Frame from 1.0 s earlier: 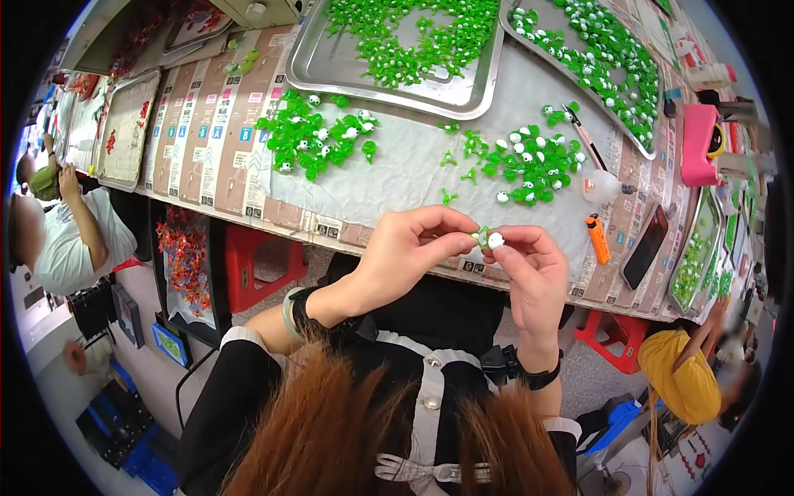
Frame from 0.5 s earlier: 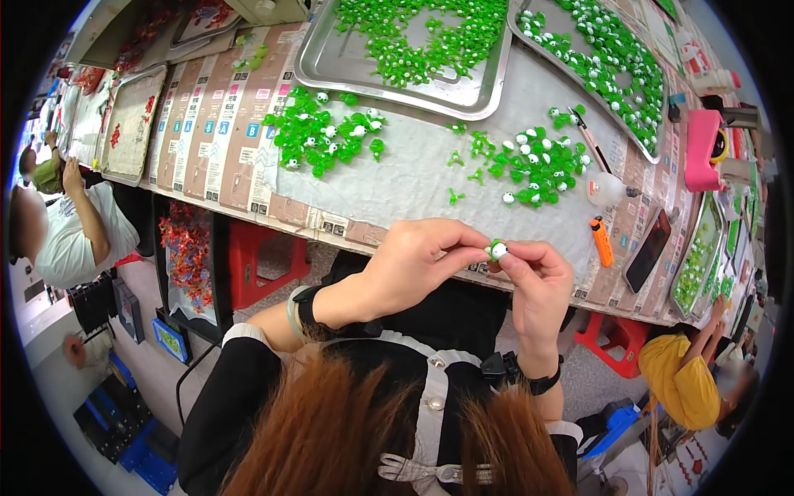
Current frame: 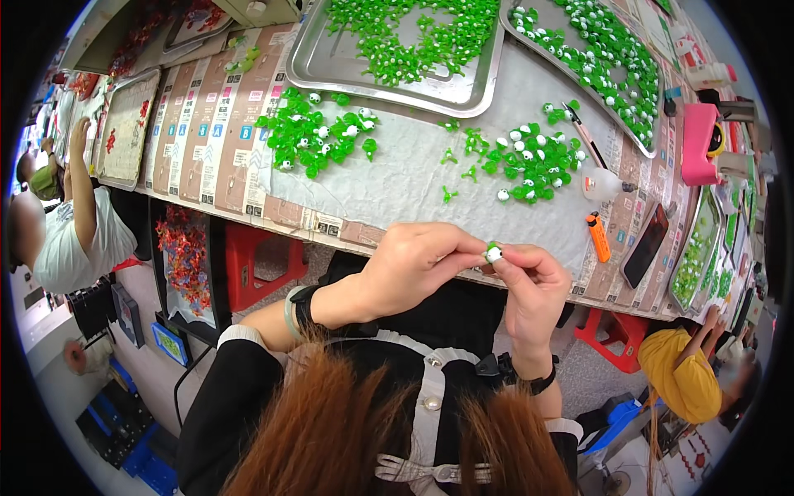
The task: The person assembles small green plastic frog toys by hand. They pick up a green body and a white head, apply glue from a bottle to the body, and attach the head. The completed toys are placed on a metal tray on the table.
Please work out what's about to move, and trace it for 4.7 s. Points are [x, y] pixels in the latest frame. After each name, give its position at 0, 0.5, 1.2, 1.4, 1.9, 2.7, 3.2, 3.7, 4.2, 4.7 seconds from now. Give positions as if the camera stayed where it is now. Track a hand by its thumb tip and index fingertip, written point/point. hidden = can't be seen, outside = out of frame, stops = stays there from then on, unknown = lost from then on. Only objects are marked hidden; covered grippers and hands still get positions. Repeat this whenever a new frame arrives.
green frog toy with white head: [493, 253] [497, 260] [507, 260] [505, 251] [498, 245] [499, 232] [501, 238] [506, 252] [508, 276] [500, 269]
left hand: [474, 260]/[478, 248] [475, 266]/[479, 252] [486, 265]/[496, 252] [492, 251]/[502, 244] [486, 241]/[492, 242] [490, 239]/[493, 235] [489, 243]/[496, 221] [487, 260]/[503, 238] [492, 280]/[502, 259] [483, 268]/[495, 254]
right hand: [500, 263]/[502, 253] [503, 269]/[509, 261] [511, 269]/[515, 260] [517, 255]/[518, 247] [511, 242]/[508, 240] [516, 232]/[512, 224] [510, 248]/[510, 220] [513, 261]/[521, 237] [517, 277]/[524, 269] [509, 270]/[515, 264]

